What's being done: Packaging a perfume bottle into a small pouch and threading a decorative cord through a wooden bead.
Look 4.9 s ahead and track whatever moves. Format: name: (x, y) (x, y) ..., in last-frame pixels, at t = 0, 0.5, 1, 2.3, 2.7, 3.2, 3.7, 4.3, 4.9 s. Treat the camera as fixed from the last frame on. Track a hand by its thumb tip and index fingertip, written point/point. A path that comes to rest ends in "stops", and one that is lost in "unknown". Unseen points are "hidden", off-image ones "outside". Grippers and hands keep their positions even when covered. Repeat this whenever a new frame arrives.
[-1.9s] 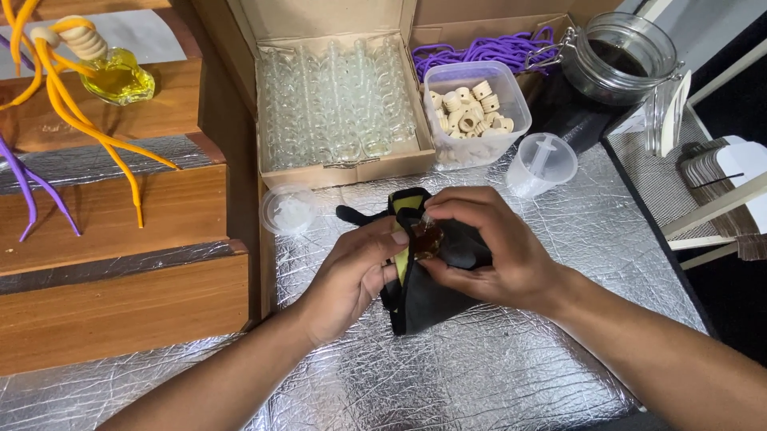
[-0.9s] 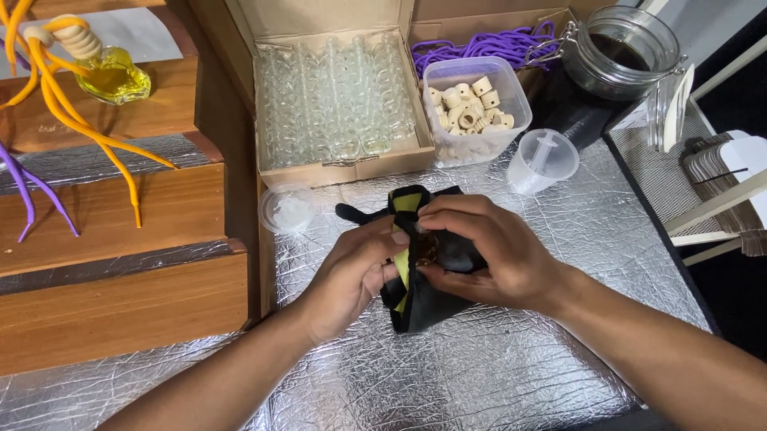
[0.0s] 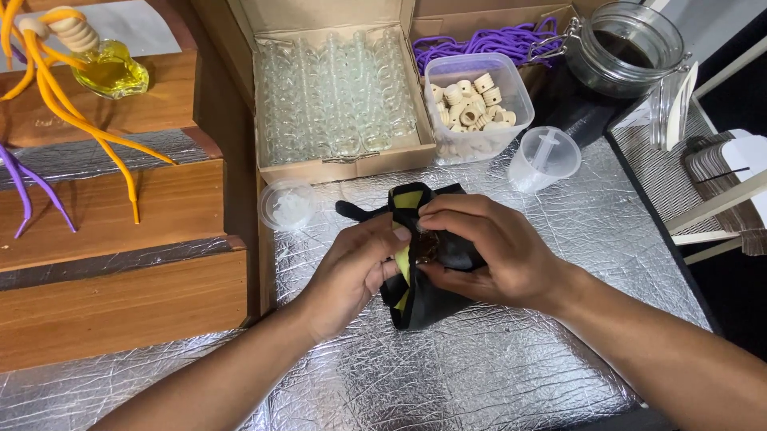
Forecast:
small amber glass perfume bottle: (425, 247) (429, 243) (429, 243) (431, 232) (428, 240) (433, 234) stops
left hand: (408, 232)/(428, 245) (408, 231)/(434, 229) (411, 237)/(439, 228) (415, 237)/(434, 228) (398, 235)/(423, 236) (418, 242)/(436, 231) (413, 247)/(424, 237) (416, 241)/(431, 221) (418, 252)/(428, 232)
right hand: (422, 255)/(425, 217) (424, 256)/(430, 212) (423, 258)/(429, 213) (430, 252)/(440, 193) (426, 257)/(430, 205) (428, 254)/(442, 194) (427, 255)/(434, 201) (426, 257)/(428, 199) (433, 255)/(434, 202)

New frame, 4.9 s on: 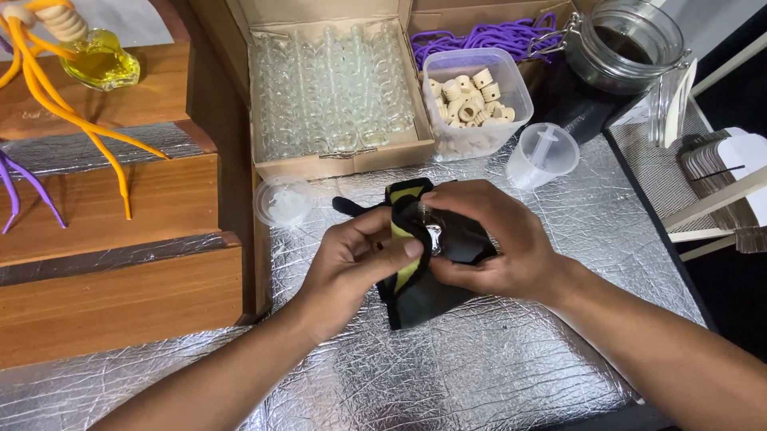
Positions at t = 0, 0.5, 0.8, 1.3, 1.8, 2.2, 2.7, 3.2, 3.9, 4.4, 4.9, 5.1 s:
left hand: (416, 249)/(425, 229) (415, 239)/(429, 221) (426, 251)/(431, 232) (414, 246)/(427, 224) (413, 227)/(430, 221) (432, 249)/(432, 234) (427, 259)/(435, 230) (424, 249)/(430, 235) (424, 253)/(432, 229) (422, 257)/(427, 240) (419, 256)/(429, 232) (429, 263)/(436, 240)
right hand: (430, 251)/(431, 198) (426, 255)/(428, 196) (424, 260)/(425, 203) (426, 248)/(427, 193) (425, 258)/(420, 201) (426, 271)/(416, 214) (429, 261)/(422, 201) (426, 260)/(421, 201) (424, 259)/(420, 199) (423, 261)/(419, 202) (428, 263)/(423, 201) (427, 268)/(419, 207)

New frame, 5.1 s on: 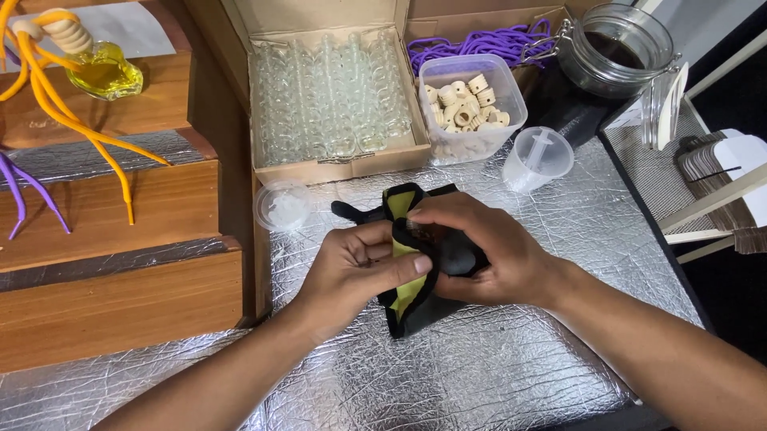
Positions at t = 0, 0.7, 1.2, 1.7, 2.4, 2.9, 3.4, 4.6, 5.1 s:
left hand: (425, 265)/(432, 242) (414, 251)/(424, 240) (416, 245)/(428, 232) (419, 260)/(425, 232) (413, 246)/(427, 229) (412, 251)/(422, 230) (425, 255)/(430, 222) (423, 267)/(432, 228) (417, 273)/(431, 228)
right hand: (423, 270)/(415, 211) (424, 275)/(413, 218) (424, 272)/(411, 216) (426, 261)/(417, 206) (421, 264)/(404, 211) (422, 262)/(414, 206) (423, 252)/(411, 214) (415, 261)/(410, 218) (414, 268)/(411, 221)

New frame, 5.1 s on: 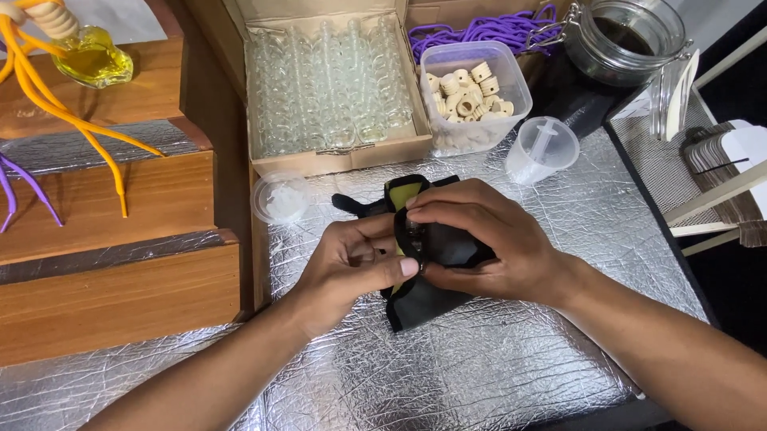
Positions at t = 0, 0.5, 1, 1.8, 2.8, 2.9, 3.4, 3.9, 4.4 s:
small amber glass perfume bottle: (417, 243) (419, 240) (418, 241) (421, 237) (422, 229) (424, 228) (424, 229) (419, 229) (419, 235)
left hand: (419, 267)/(434, 221) (423, 263)/(435, 221) (417, 265)/(431, 222) (422, 267)/(436, 219) (433, 259)/(434, 229) (432, 256)/(431, 227) (430, 262)/(437, 218) (421, 247)/(433, 216) (421, 253)/(434, 218)
right hand: (416, 262)/(413, 214) (416, 259)/(413, 212) (417, 259)/(415, 210) (419, 263)/(416, 205) (421, 255)/(417, 203) (422, 253)/(418, 201) (425, 254)/(421, 199) (423, 250)/(419, 201) (419, 251)/(417, 209)

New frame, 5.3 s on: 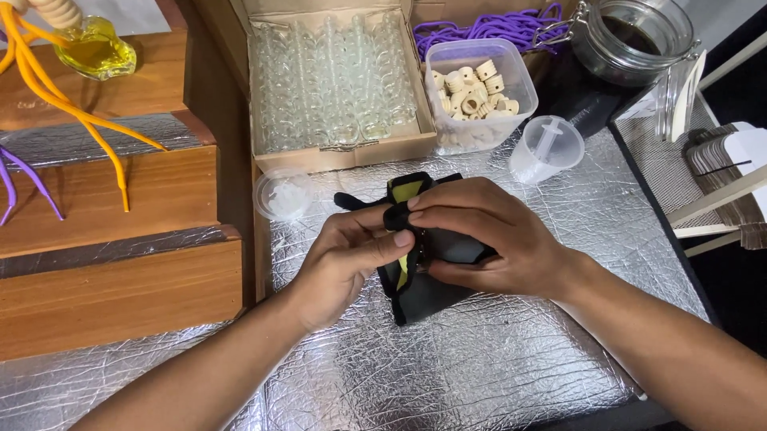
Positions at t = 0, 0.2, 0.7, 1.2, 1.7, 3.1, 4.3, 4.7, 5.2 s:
black and yellow cloth: (429, 253) (429, 253) (428, 254) (428, 249) (428, 245) (422, 243) (426, 240) (419, 251) (419, 280)
small amber glass perfume bottle: (422, 248) (422, 252) (420, 257) (424, 234) (417, 206) (420, 226) (470, 156) (450, 169) (435, 186)
left hand: (411, 237)/(432, 211) (416, 242)/(429, 223) (405, 230)/(422, 212) (403, 221)/(415, 195) (392, 207)/(392, 205) (388, 198)/(394, 193) (412, 251)/(414, 190) (447, 302)/(455, 286) (413, 251)/(425, 245)
right hand: (420, 257)/(416, 218) (417, 259)/(415, 219) (420, 264)/(414, 225) (425, 251)/(428, 198) (443, 212)/(444, 199) (433, 246)/(428, 183) (454, 184)/(472, 116) (447, 192)/(445, 140) (432, 214)/(430, 160)

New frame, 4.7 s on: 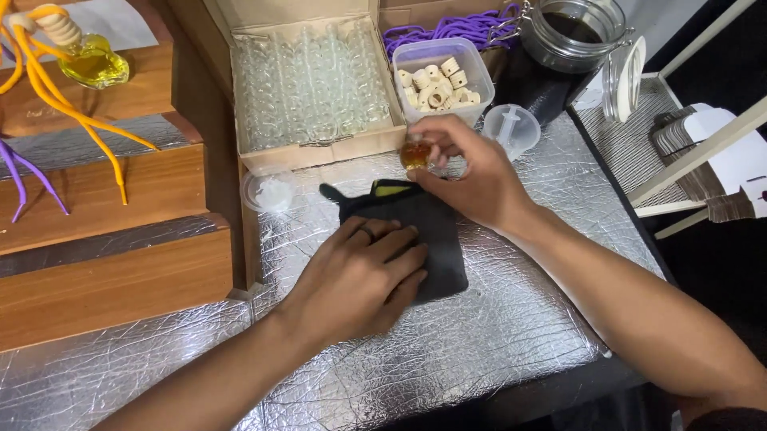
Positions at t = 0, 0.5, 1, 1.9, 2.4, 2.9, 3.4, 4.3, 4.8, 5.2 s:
black and yellow cloth: (405, 242) (406, 269) (402, 275) (396, 262) (294, 348) (179, 383) stops
small amber glass perfume bottle: (416, 154) (405, 172) (405, 181) (408, 181) (405, 174) (401, 184) (409, 173) (411, 199) (409, 200) (392, 177)
left hand: (419, 273)/(426, 259) (384, 228)/(395, 222) (372, 230)/(382, 231) (446, 298)/(446, 233) (329, 414)/(340, 335) (301, 336)/(290, 317) (398, 214)/(393, 131) (415, 222)/(416, 167) (407, 227)/(407, 171) (400, 202)/(387, 144)
right hand: (415, 176)/(410, 129) (404, 197)/(399, 148) (418, 175)/(407, 168) (417, 184)/(418, 162) (415, 175)/(413, 163) (411, 178)/(407, 177) (421, 158)/(413, 163) (432, 136)/(412, 163) (426, 140)/(410, 166) (439, 137)/(425, 165)

